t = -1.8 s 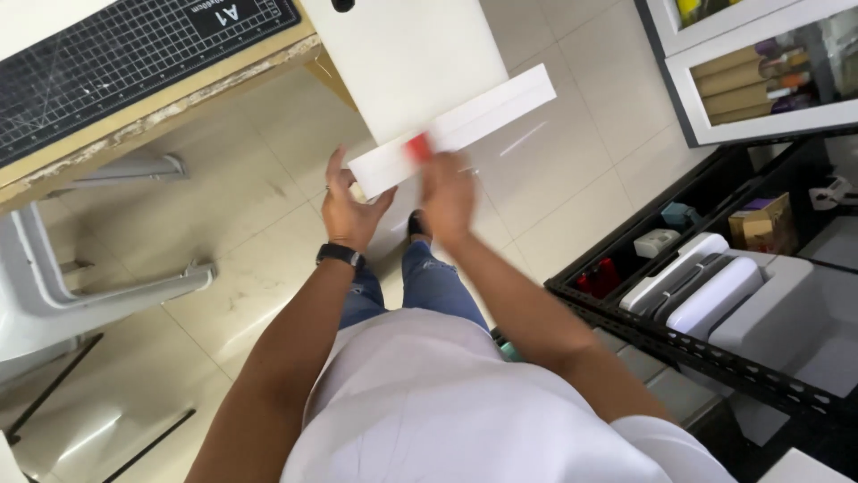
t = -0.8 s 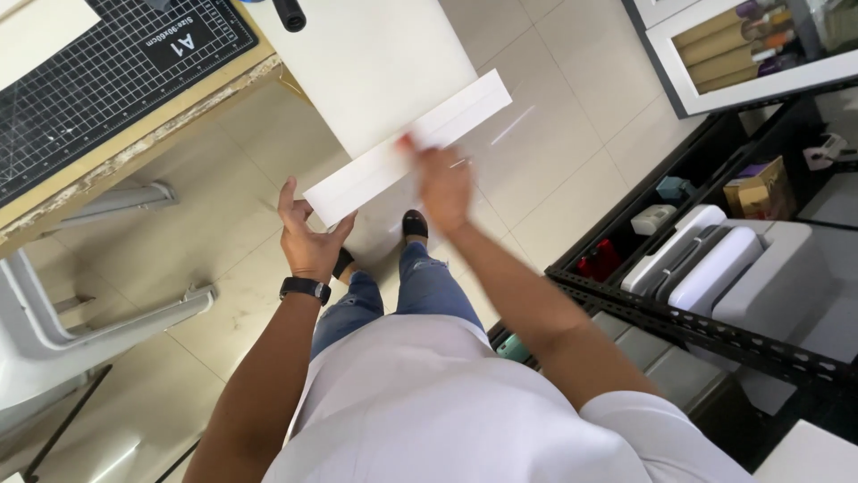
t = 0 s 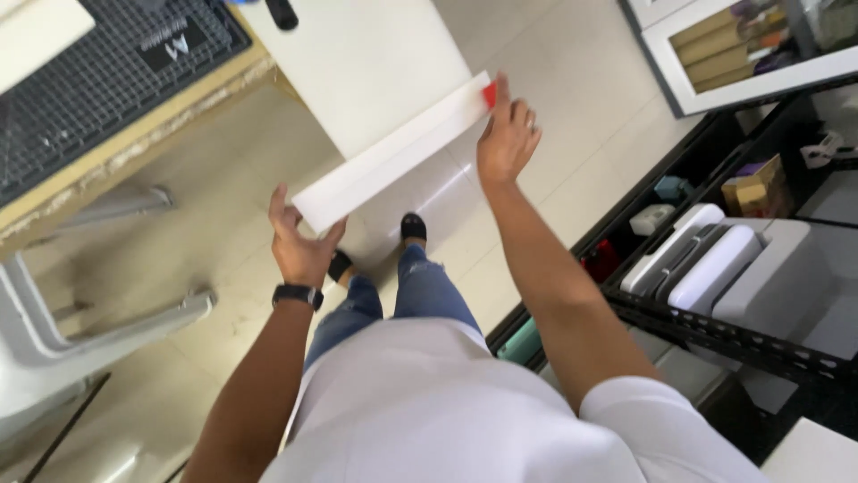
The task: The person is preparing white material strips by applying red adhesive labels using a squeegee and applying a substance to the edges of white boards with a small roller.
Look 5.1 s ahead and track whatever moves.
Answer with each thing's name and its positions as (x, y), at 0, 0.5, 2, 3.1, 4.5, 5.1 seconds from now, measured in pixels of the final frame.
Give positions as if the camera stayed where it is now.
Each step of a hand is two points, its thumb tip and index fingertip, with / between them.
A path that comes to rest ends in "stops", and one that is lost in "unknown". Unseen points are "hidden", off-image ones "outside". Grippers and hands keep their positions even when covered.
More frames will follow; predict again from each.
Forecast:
white paper-covered box tray: (394, 152) (393, 150) (398, 148) (439, 123) (411, 142) (419, 239)
red plastic squeegee: (491, 95) (483, 101) (510, 93) (403, 154) (505, 108) (411, 48)
left hand: (342, 222)/(277, 188) (342, 220)/(275, 185) (346, 213)/(281, 181) (379, 190)/(318, 144) (382, 192)/(354, 174) (407, 286)/(405, 265)
right hand: (500, 118)/(505, 75) (493, 124)/(500, 84) (512, 115)/(522, 77) (421, 172)/(406, 137) (496, 118)/(525, 86) (409, 72)/(403, 21)

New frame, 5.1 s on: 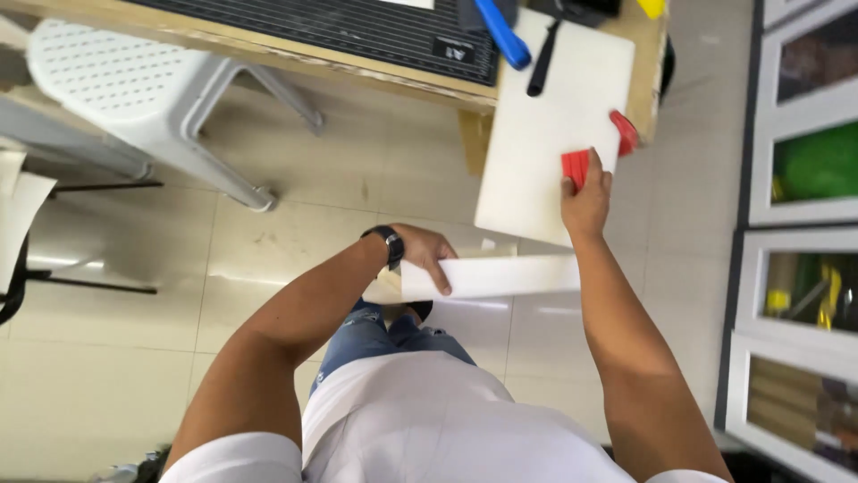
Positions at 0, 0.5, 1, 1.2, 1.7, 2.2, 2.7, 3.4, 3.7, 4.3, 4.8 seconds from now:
white paper-covered box tray: (480, 278) (313, 289) (183, 50) outside outside outside outside hidden hidden hidden hidden
white paper-covered box tray: hidden hidden outside outside outside outside outside outside (311, 195) (503, 238) (500, 232)
red plastic squeegee: (578, 170) (574, 168) (574, 168) (574, 168) (574, 168) (574, 168) (574, 168) (574, 168) (574, 168) (574, 168) (560, 145)
left hand: (448, 295)/(455, 284) (284, 321)/(286, 309) (220, 198)/(213, 194) (167, 56)/(158, 26) outside outside outside (251, 167)/(301, 104) (370, 274)/(400, 243) (526, 208)/(517, 219) (542, 192)/(523, 212)
right hand: (567, 180)/(592, 150) (434, 288)/(423, 275) (249, 108)/(239, 105) outside outside outside outside outside (403, 204)/(396, 203) (538, 220)/(535, 219) (585, 135)/(583, 119)

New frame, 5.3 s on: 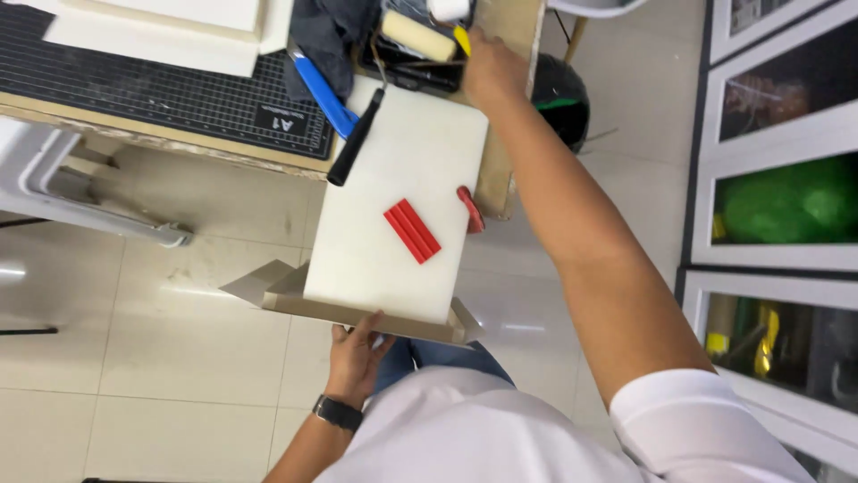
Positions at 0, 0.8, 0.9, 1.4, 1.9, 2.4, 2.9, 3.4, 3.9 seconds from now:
white paper-covered box tray: (362, 314) (378, 307) (383, 303) (389, 298) (389, 303) (391, 306) (384, 304) (386, 312) (385, 324)
small roller with yellow handle: (461, 36) outside outside outside outside outside outside outside outside
left hand: (377, 313)/(356, 315) (395, 304)/(356, 300) (398, 303)/(360, 299) (400, 300)/(367, 295) (397, 304)/(369, 299) (399, 304)/(368, 299) (397, 305)/(366, 305) (394, 310)/(371, 309) (390, 317)/(357, 324)
right hand: (481, 64)/(475, 33) outside outside outside outside outside outside outside (520, 4)/outside

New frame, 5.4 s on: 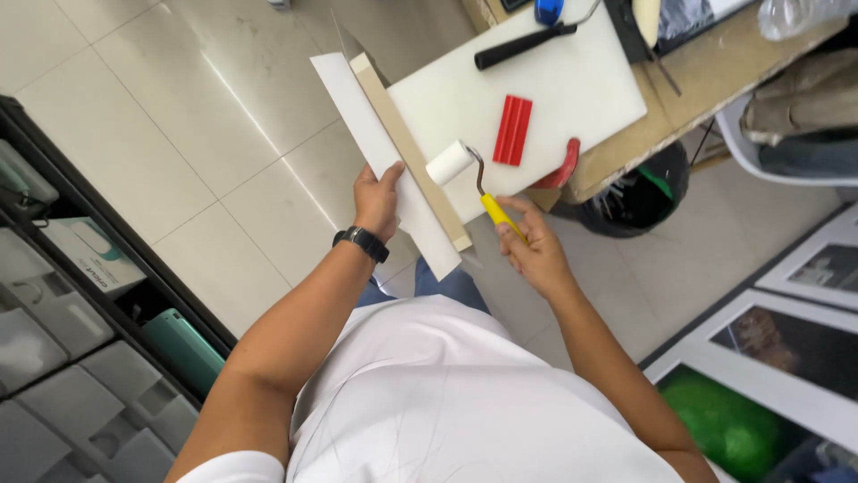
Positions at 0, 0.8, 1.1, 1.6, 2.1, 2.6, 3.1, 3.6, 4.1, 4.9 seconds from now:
small roller with yellow handle: (489, 204) (478, 267) (489, 286) (482, 270) (464, 239) (421, 171) (479, 258) (441, 236) (435, 227) (371, 127)
left hand: (402, 161)/(395, 157) (398, 163)/(394, 159) (397, 163)/(393, 158) (396, 163)/(393, 160) (389, 160)/(390, 157) (386, 163)/(391, 162) stops
right hand: (503, 225)/(501, 199) (484, 289)/(486, 268) (496, 307)/(497, 288) (489, 293)/(490, 273) (472, 260)/(474, 243) (427, 190)/(432, 170) (486, 290)/(490, 269) (452, 267)/(445, 241) (446, 259)/(438, 230) (385, 161)/(376, 126)

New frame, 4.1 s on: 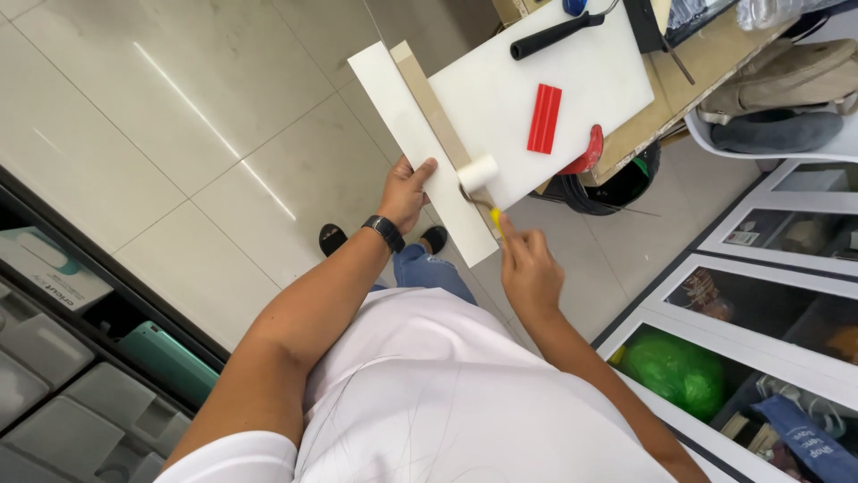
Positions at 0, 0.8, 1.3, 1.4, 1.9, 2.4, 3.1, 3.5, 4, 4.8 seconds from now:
small roller with yellow handle: (496, 215) (436, 118) (429, 96) (429, 78) (423, 87) (420, 91) (457, 158) (428, 99) (455, 152) (507, 235)
right hand: (508, 246)/(501, 218) (449, 152)/(442, 116) (446, 129)/(437, 94) (446, 113)/(439, 76) (440, 119)/(430, 85) (436, 123)/(427, 89) (468, 189)/(464, 155) (439, 135)/(436, 97) (468, 184)/(464, 154) (517, 266)/(515, 239)

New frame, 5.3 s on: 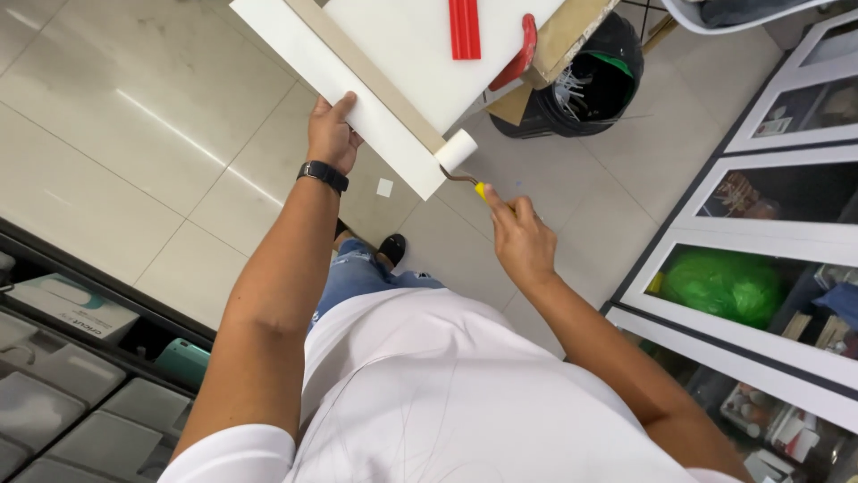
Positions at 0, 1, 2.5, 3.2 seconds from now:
white paper-covered box tray: (349, 83) (348, 51) (393, 37) (399, 68)
red plastic squeegee: (464, 27) (464, 27) (393, 93) (349, 103)
small roller with yellow handle: (480, 189) outside hidden hidden
left hand: (351, 94)/(346, 83) (346, 40)/(343, 55) (377, 45)/(388, 31) (376, 59)/(389, 55)
right hand: (497, 214)/(487, 189) outside (441, 59)/(394, 62) (387, 66)/(355, 60)

